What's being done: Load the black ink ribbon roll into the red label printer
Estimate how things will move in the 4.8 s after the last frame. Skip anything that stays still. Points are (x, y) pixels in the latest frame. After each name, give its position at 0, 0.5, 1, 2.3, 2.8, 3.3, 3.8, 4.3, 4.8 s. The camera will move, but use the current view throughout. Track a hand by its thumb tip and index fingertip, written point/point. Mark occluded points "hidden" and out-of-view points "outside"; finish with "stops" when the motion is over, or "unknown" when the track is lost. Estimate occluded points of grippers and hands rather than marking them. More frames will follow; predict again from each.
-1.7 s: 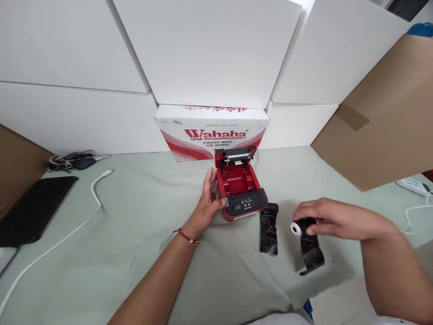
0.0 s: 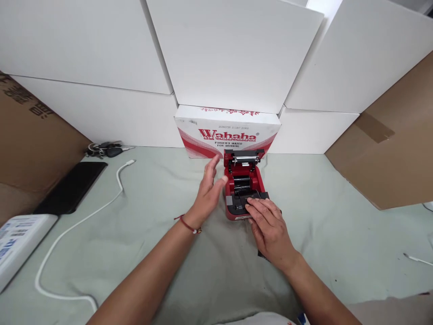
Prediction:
black ink ribbon roll: (267, 230) (267, 230) (267, 230) (267, 230) (267, 230) (281, 218) (244, 182) (242, 185) (242, 185)
black ink ribbon roll: (242, 184) hidden hidden (251, 189) (294, 215) stops
left hand: (226, 175)/(220, 155) (219, 178)/(235, 182) (230, 200)/(236, 193) (231, 200)/(227, 169) (230, 198)/(228, 169) (231, 199)/(228, 169) (232, 198)/(229, 169) (231, 199)/(229, 170) (221, 148)/(229, 145)
right hand: (254, 220)/(241, 203) (258, 225)/(247, 207) (258, 224)/(246, 211) (255, 193)/(254, 188) (293, 206)/(288, 202) (278, 222)/(266, 212) (246, 182)/(241, 176) (253, 224)/(241, 212) (254, 224)/(242, 211)

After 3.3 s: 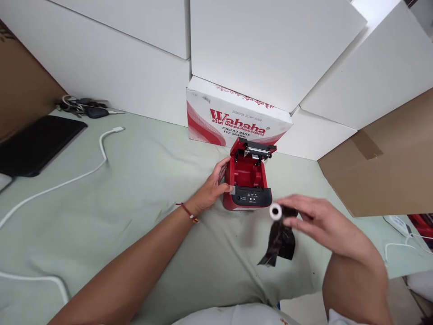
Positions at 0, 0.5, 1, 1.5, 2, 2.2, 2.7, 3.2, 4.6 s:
black ink ribbon roll: (284, 214) (246, 174) (246, 177) (246, 177) (246, 177) (246, 177) (246, 177) (241, 178) (277, 179)
black ink ribbon roll: (288, 244) (288, 244) (288, 244) (288, 244) (288, 244) (288, 244) (288, 244) (288, 244) (287, 219)
left hand: (234, 189)/(233, 158) (234, 189)/(233, 159) (233, 189)/(233, 160) (235, 134)/(241, 133) (234, 188)/(243, 181) (236, 190)/(236, 159) (233, 188)/(225, 153) (231, 188)/(231, 157) (231, 187)/(232, 157)
right hand: (283, 217)/(270, 207) (249, 174)/(243, 169) (254, 216)/(245, 203) (254, 217)/(245, 202) (254, 217)/(246, 202) (253, 218)/(246, 204) (253, 211)/(248, 203) (246, 175)/(241, 174) (288, 220)/(280, 214)

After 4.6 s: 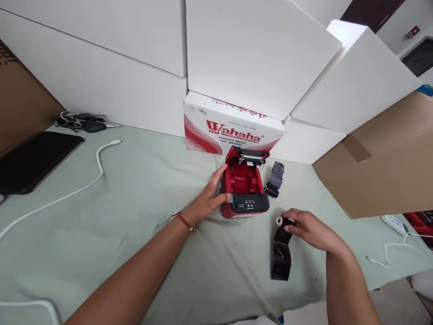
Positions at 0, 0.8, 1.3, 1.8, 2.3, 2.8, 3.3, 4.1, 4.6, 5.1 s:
black ink ribbon roll: (273, 186) (273, 186) (273, 186) (273, 186) (273, 186) (273, 186) (273, 186) (273, 186) (271, 183) (312, 234)
black ink ribbon roll: (286, 224) (240, 179) (244, 185) (244, 185) (244, 185) (244, 185) (242, 183) (281, 225) (282, 230) (282, 230)
left hand: (229, 194)/(229, 164) (230, 195)/(229, 164) (229, 191)/(225, 163) (233, 159)/(241, 163) (232, 191)/(240, 188) (233, 195)/(224, 161) (231, 194)/(228, 163) stops
right hand: (287, 224)/(279, 219) (241, 180)/(237, 177) (252, 217)/(247, 207) (255, 220)/(249, 206) (254, 221)/(249, 207) (254, 221)/(248, 207) (248, 183)/(241, 178) (285, 220)/(281, 217) (267, 188)/(266, 181) (308, 231)/(288, 218)

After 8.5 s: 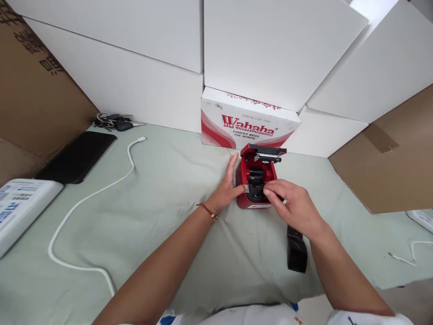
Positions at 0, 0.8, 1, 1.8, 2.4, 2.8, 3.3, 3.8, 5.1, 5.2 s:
black ink ribbon roll: (256, 176) (283, 172) (306, 175) (291, 202) stops
black ink ribbon roll: (296, 240) (296, 240) (296, 240) (297, 216) (264, 170) (255, 169) (256, 174) stops
left hand: (250, 185)/(237, 153) (246, 185)/(241, 156) (246, 185)/(241, 156) (248, 184)/(242, 156) (247, 184)/(242, 156) (248, 185)/(243, 156) (246, 181)/(241, 154) (248, 144)/(257, 149) (249, 186)/(242, 155) (249, 186)/(244, 156)
right hand: (266, 188)/(260, 190) (280, 177)/(275, 171) (303, 178)/(296, 177) (297, 219)/(290, 214) (266, 172)/(261, 168) (255, 171)/(251, 165) (269, 209)/(260, 194) (271, 210)/(261, 194) (275, 189)/(267, 188) (269, 176)/(263, 176)

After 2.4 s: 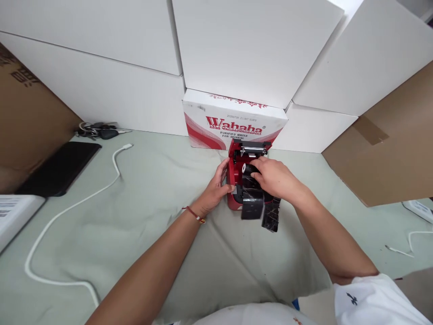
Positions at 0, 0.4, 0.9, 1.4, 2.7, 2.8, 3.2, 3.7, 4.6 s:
black ink ribbon roll: (271, 210) (271, 210) (271, 210) (271, 210) (271, 210) (271, 210) (271, 210) (271, 210) (262, 175)
black ink ribbon roll: (251, 171) (245, 170) (245, 176) (245, 176) (245, 176) (245, 176) (247, 175) (301, 207) (296, 211)
left hand: (236, 187)/(231, 158) (237, 187)/(232, 158) (234, 183)/(229, 156) (232, 146)/(243, 150) (237, 188)/(231, 157) stops
right hand: (255, 173)/(250, 169) (245, 173)/(241, 166) (258, 211)/(247, 196) (260, 212)/(248, 196) (261, 190)/(254, 189) (257, 176)/(252, 177) (252, 177)/(248, 173) (303, 206)/(298, 203) (266, 179)/(255, 173)

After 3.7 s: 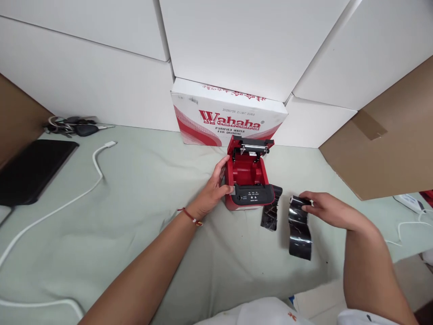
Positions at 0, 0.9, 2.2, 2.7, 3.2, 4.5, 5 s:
black ink ribbon roll: (273, 198) (262, 175) (247, 176) hidden hidden (244, 174) (290, 202)
left hand: (233, 188)/(231, 156) (234, 188)/(230, 156) (224, 148)/(224, 134) (221, 171)/(234, 163) (235, 191)/(233, 164) (233, 189)/(228, 158) (233, 188)/(229, 157)
right hand: (302, 204)/(297, 201) (266, 179)/(253, 172) (259, 215)/(249, 201) (260, 216)/(249, 202) (259, 215)/(251, 203) (247, 177)/(243, 173) (291, 206)/(285, 203)

